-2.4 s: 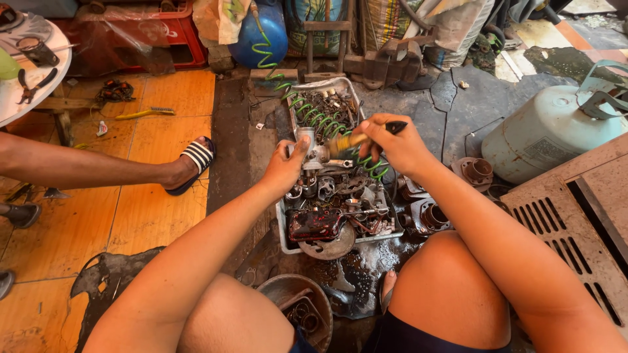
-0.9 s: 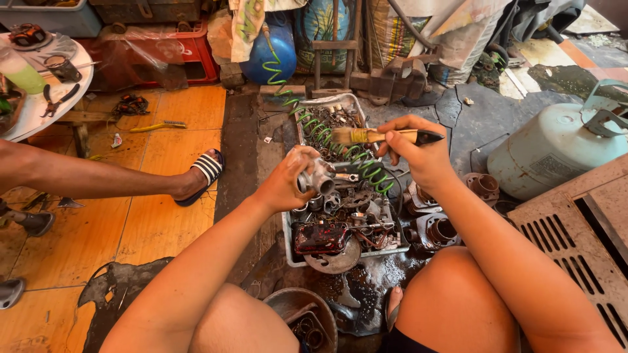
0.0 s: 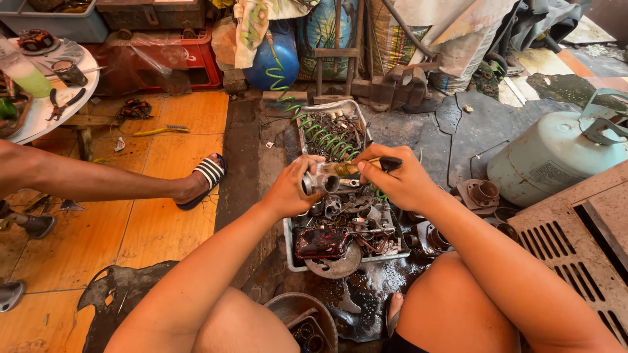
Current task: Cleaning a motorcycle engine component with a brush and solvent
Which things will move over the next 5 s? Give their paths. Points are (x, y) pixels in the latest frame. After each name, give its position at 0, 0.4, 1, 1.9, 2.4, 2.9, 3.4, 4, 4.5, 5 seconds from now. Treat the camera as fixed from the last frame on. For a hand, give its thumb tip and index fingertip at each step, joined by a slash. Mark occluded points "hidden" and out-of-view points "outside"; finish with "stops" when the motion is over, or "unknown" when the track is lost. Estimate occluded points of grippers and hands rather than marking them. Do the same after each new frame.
paintbrush with yellow and black handle: (361, 167) (359, 169) (365, 167) (372, 161) (372, 160) (376, 161) (377, 160) (376, 161) (381, 159) (382, 156)
left hand: (325, 195)/(313, 176) (332, 191)/(315, 174) (342, 199)/(327, 178) (338, 193)/(324, 180) (330, 203)/(327, 179) (316, 203)/(322, 178) (334, 193)/(321, 172) (337, 198)/(328, 177) stops
right hand: (360, 164)/(355, 168) (360, 166)/(351, 169) (353, 165)/(347, 175) (368, 155)/(367, 159) (373, 150)/(368, 160) (379, 148)/(372, 158) (378, 150)/(370, 158) (375, 148)/(369, 158) (383, 137)/(376, 151) (391, 133)/(377, 149)

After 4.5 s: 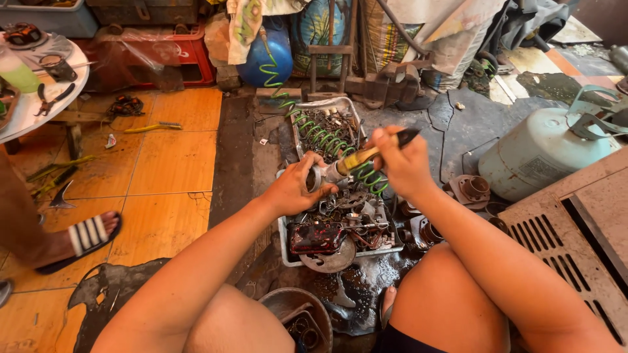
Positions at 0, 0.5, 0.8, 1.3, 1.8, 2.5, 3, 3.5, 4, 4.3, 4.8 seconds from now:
paintbrush with yellow and black handle: (375, 151) (376, 149) (375, 150) (373, 151) (376, 151) (379, 152) (381, 150) (378, 151) (381, 143) (370, 155) (385, 141)
right hand: (377, 129)/(370, 143) (384, 126)/(371, 142) (381, 127)/(368, 143) (373, 129)/(361, 147) (382, 124)/(364, 145) (387, 122)/(366, 141) (389, 121)/(368, 141) (383, 126)/(364, 147) (389, 121)/(366, 137) (361, 136)/(353, 157) (393, 118)/(376, 134)

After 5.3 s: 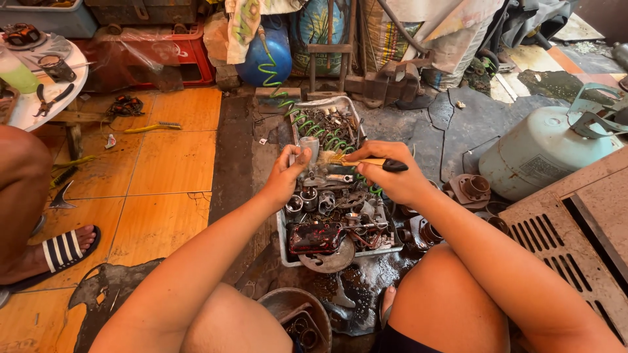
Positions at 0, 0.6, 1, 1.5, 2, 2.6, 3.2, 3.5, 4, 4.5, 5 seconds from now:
silver metal carburetor body: (308, 159) (302, 155) (306, 161) (317, 160) (309, 160) (308, 167) (301, 154) (301, 153) (310, 159) (314, 153) (321, 178)
paintbrush with yellow and black handle: (365, 162) (367, 150) (364, 158) (377, 148) (362, 150) (360, 159) (360, 150) (363, 144) (367, 148) (401, 133) (357, 165)
left hand: (308, 149)/(303, 157) (294, 138)/(297, 151) (292, 138)/(317, 159) (304, 137)/(332, 162) (296, 141)/(313, 155) (291, 148)/(303, 154) (284, 137)/(306, 150) (283, 134)/(301, 148) (298, 141)/(316, 144) (322, 156)/(306, 147) (329, 193)/(320, 170)
right hand: (356, 165)/(346, 158) (373, 151)/(357, 146) (362, 160)/(351, 157) (385, 126)/(368, 143) (359, 137)/(351, 149) (358, 144)/(342, 154) (363, 141)/(351, 148) (366, 136)/(355, 141) (367, 130)/(354, 147) (423, 107)/(397, 127) (351, 150)/(348, 164)

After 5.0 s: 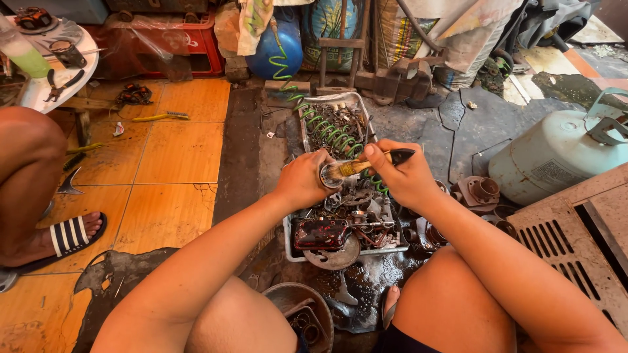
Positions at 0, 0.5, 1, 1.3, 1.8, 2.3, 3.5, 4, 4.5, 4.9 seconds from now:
paintbrush with yellow and black handle: (370, 163) (353, 172) (361, 178) (364, 167) (362, 177) (363, 171) (363, 172) (358, 169) (360, 172) (366, 169)
left hand: (339, 191)/(330, 167) (338, 193)/(327, 174) (349, 191)/(347, 171) (343, 199)/(340, 176) (341, 195)/(344, 173) (340, 190)/(342, 171) (336, 197)/(337, 175) (340, 187)/(333, 166) (338, 190)/(331, 169) (344, 191)/(338, 167)
right hand: (365, 147)/(360, 161) (343, 168)/(343, 170) (344, 179)/(352, 182) (356, 154)/(365, 177) (347, 171)/(352, 183) (348, 163)/(349, 172) (354, 165)/(355, 176) (345, 164)/(347, 168) (348, 167)/(352, 177) (351, 158)/(352, 173)

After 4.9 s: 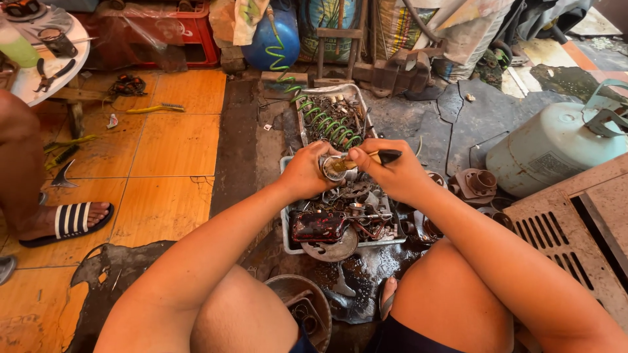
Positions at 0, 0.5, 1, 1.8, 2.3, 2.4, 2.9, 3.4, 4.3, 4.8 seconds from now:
paintbrush with yellow and black handle: (365, 160) (365, 159) (354, 166) (361, 166) (356, 167) (351, 173) (352, 165) (363, 157) (360, 162) (358, 167)
left hand: (343, 183)/(337, 158) (336, 179)/(334, 155) (338, 175)/(333, 152) (339, 183)/(336, 157) (333, 178)/(333, 151) (329, 177)/(332, 153) (339, 176)/(333, 156) (345, 181)/(338, 161) (336, 178)/(332, 155) (338, 177)/(336, 155)
right hand: (350, 149)/(351, 164) (354, 151)/(353, 163) (341, 164)/(342, 165) (349, 157)/(345, 170) (343, 163)/(349, 167) (334, 172)/(340, 176) (335, 164)/(342, 168) (350, 146)/(356, 166) (346, 155)/(352, 166) (339, 170)/(343, 175)

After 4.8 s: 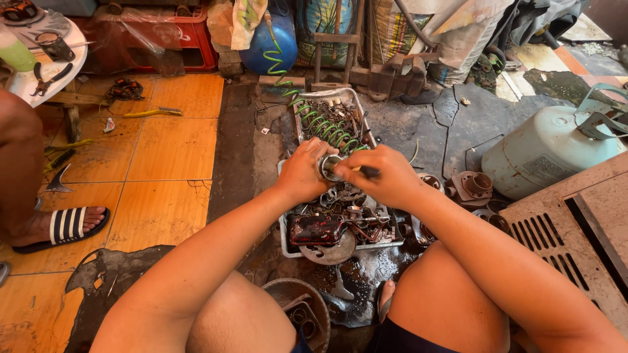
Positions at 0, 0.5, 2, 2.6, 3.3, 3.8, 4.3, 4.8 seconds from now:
silver metal carburetor body: (332, 167) (334, 166) (336, 165) (332, 162) (333, 173) (333, 177) (331, 179) (320, 187)
paintbrush with yellow and black handle: (356, 170) (357, 173) (368, 151) (375, 147) (367, 156) (372, 159) stops
left hand: (336, 179)/(335, 158) (344, 177)/(337, 155) (340, 180)/(335, 139) (332, 175)/(318, 149) (330, 190)/(329, 156) (327, 197)/(332, 155) (324, 198)/(330, 156) (323, 198)/(309, 169)
right hand: (338, 173)/(342, 178) (338, 173)/(345, 174) (365, 143)/(360, 154) (371, 138)/(368, 145) (356, 150)/(353, 151) (364, 151)/(362, 160) (366, 151)/(363, 160) (369, 151)/(368, 157)

